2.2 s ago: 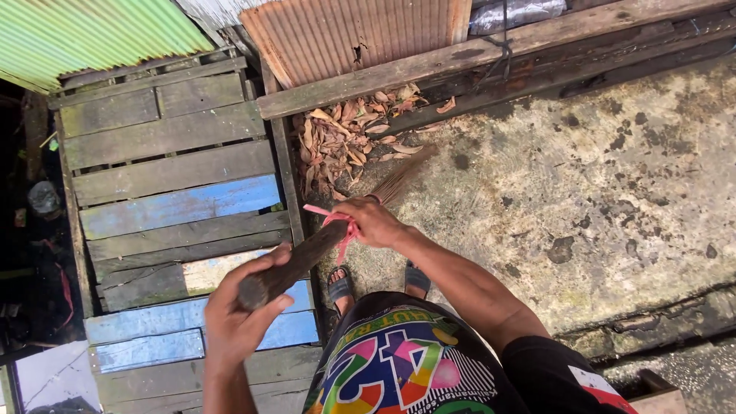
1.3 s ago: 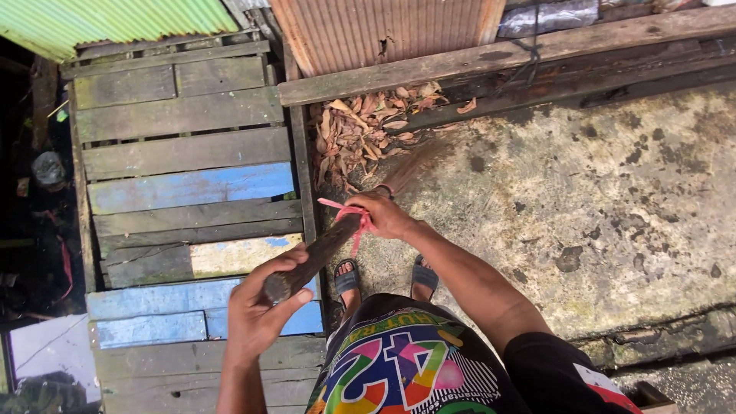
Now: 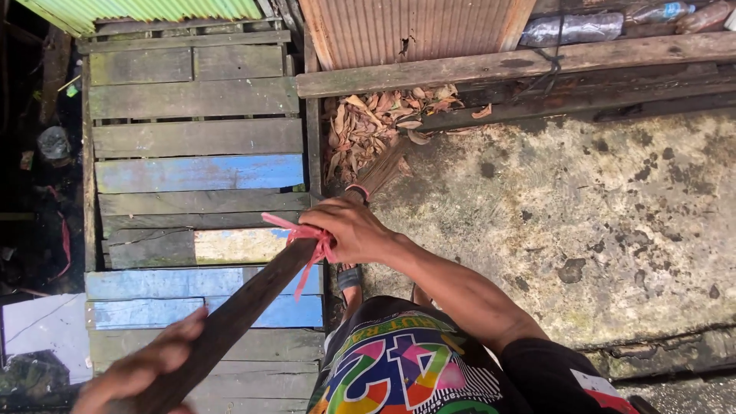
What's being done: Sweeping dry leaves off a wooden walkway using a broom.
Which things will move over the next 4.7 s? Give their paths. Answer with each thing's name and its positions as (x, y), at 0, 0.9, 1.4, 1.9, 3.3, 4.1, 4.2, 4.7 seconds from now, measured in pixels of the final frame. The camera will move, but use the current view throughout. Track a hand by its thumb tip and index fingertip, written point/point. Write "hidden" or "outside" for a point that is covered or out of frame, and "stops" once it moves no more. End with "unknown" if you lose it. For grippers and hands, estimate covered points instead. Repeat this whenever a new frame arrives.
stick broom with wooden handle and pink tie: (301, 250) (351, 222) (409, 189) (328, 243) (393, 218) (365, 244) (405, 219) (379, 223)
left hand: (166, 406)/(156, 363) (272, 316)/(253, 287) (373, 269)/(358, 234) (199, 393)/(211, 362) (334, 279)/(322, 248) (248, 320)/(240, 303) (327, 314)/(311, 273) (330, 331)/(314, 280)
right hand: (323, 237)/(304, 225) (361, 212)/(347, 209) (417, 189)/(396, 178) (345, 236)/(323, 221) (405, 223)/(390, 209) (391, 237)/(369, 224) (421, 208)/(398, 209) (376, 221)/(366, 212)

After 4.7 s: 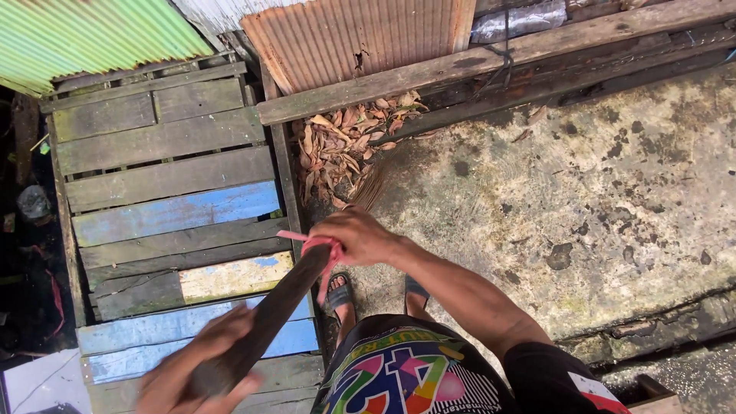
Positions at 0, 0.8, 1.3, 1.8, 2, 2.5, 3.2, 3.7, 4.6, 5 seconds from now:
stick broom with wooden handle and pink tie: (317, 255) (478, 203) (423, 231) (475, 200) (437, 216) (461, 228) (392, 223) (448, 207) (470, 201) (519, 173)
left hand: (258, 384)/(236, 334) (448, 264)/(445, 231) (361, 322)/(344, 273) (439, 265)/(441, 229) (411, 292)/(405, 244) (384, 340)/(390, 321) (378, 309)/(365, 273) (397, 290)/(391, 260) (394, 279)/(385, 238) (504, 236)/(506, 205)
right hand: (327, 248)/(313, 241) (484, 205)/(466, 192) (438, 230)/(419, 211) (476, 198)/(460, 190) (430, 214)/(419, 206) (464, 226)/(450, 201) (395, 224)/(376, 207) (447, 206)/(442, 189) (482, 202)/(467, 182) (509, 177)/(501, 159)

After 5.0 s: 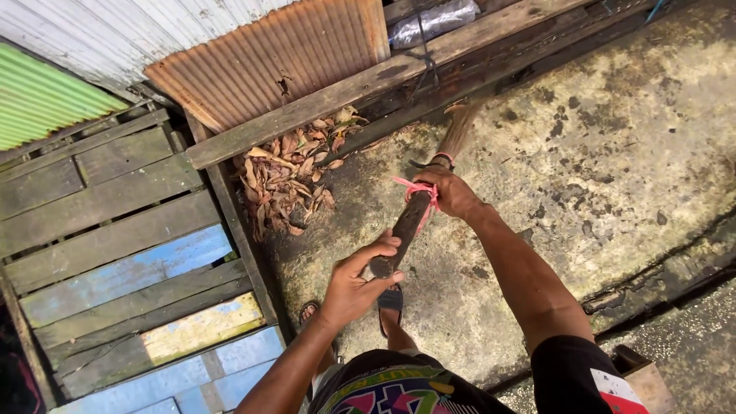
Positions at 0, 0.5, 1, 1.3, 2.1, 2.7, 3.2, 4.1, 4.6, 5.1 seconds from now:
stick broom with wooden handle and pink tie: (420, 201) (393, 259) (413, 216) (355, 280) (364, 329) (341, 335) (423, 266) (419, 265) (374, 285) (380, 340)
left hand: (398, 282)/(392, 251) outside/(317, 388) (402, 287)/(390, 260) (320, 407)/(301, 362) outside outside (404, 390)/(388, 364) (402, 395)/(382, 368) (399, 398)/(373, 368) outside
right hand: (425, 197)/(413, 180) (411, 249)/(389, 227) (425, 214)/(402, 199) (369, 270)/(348, 257) (393, 293)/(369, 276) (348, 305)/(329, 308) (439, 245)/(410, 237) (425, 245)/(406, 238) (368, 277)/(359, 271) (399, 330)/(362, 296)

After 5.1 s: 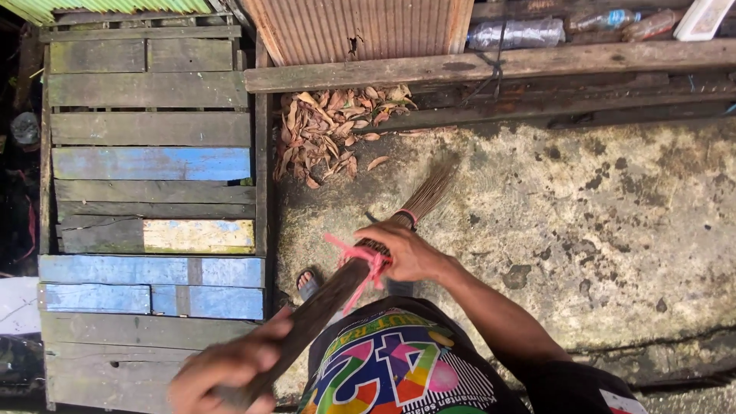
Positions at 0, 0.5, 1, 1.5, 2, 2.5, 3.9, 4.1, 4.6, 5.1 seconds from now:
stick broom with wooden handle and pink tie: (358, 268) (268, 248) (312, 257) (359, 220) (353, 246) (347, 227) (244, 273) (270, 249) (128, 248) (178, 253)
left hand: (263, 401)/(257, 366) (200, 350)/(192, 313) (200, 354)/(191, 321) (347, 299)/(335, 269) (268, 348)/(254, 312) (324, 306)/(309, 273) outside/(88, 370) (183, 333)/(178, 298) outside (64, 318)/(58, 290)
right hand: (374, 281)/(354, 237) (290, 252)/(275, 236) (339, 249)/(329, 235) (373, 222)/(354, 203) (376, 237)/(359, 221) (362, 230)/(343, 213) (287, 268)/(266, 246) (305, 252)/(284, 230) (168, 235)/(153, 218) (223, 250)/(210, 234)

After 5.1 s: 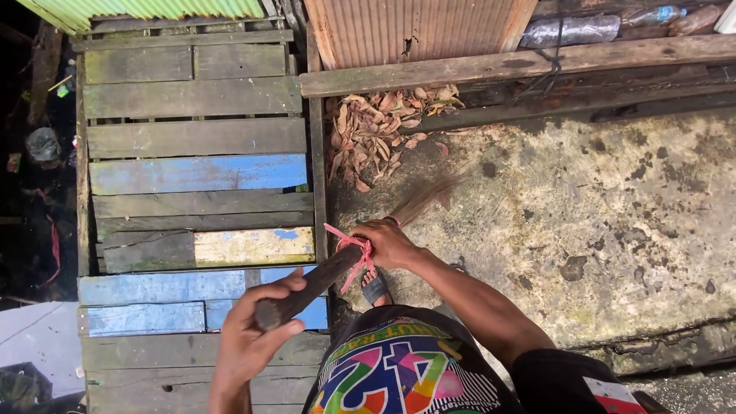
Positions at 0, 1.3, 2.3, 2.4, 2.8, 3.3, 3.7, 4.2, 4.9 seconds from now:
stick broom with wooden handle and pink tie: (350, 254) (378, 230) (490, 224) (472, 229) (475, 244) (529, 191) (515, 218) (505, 201) (486, 251)
left hand: (296, 325)/(286, 296) (379, 327)/(357, 291) (502, 293)/(491, 260) (491, 314)/(475, 279) (386, 388)/(382, 347) (558, 256)/(549, 223) (529, 331)/(512, 289) (527, 266)/(514, 235) (429, 410)/(427, 367)
right hand: (361, 251)/(348, 236) (372, 236)/(362, 214) (465, 228)/(457, 212) (444, 230)/(442, 218) (476, 239)/(460, 215) (508, 203)/(497, 179) (496, 217)/(483, 197) (481, 207)/(472, 189) (477, 248)/(457, 226)

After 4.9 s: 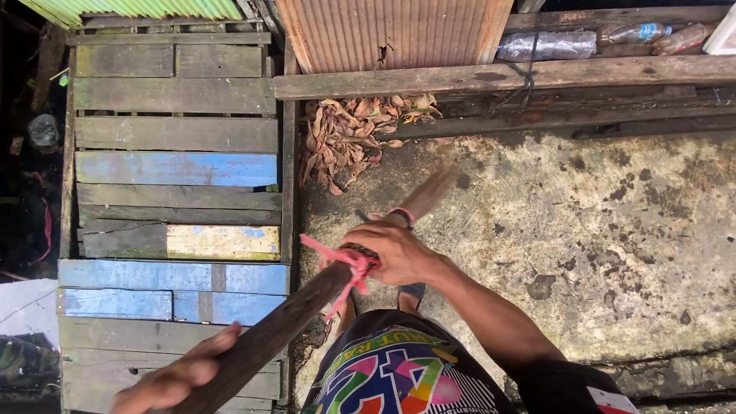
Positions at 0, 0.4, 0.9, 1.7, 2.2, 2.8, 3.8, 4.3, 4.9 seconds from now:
stick broom with wooden handle and pink tie: (339, 273) (343, 234) (274, 261) (190, 261) (267, 243) (184, 281) (205, 254) (356, 215) (363, 235)
left hand: outside/(189, 385) (297, 314)/(289, 283) (136, 388)/(115, 351) (75, 401)/(47, 360) (199, 320)/(193, 292) outside outside/(25, 367) (308, 280)/(293, 251) (273, 335)/(251, 294)
right hand: (367, 265)/(343, 243) (349, 231)/(339, 217) (313, 251)/(300, 228) (230, 252)/(211, 239) (291, 238)/(283, 228) (233, 275)/(214, 236) (249, 250)/(229, 219) (384, 218)/(366, 190) (380, 235)/(375, 204)

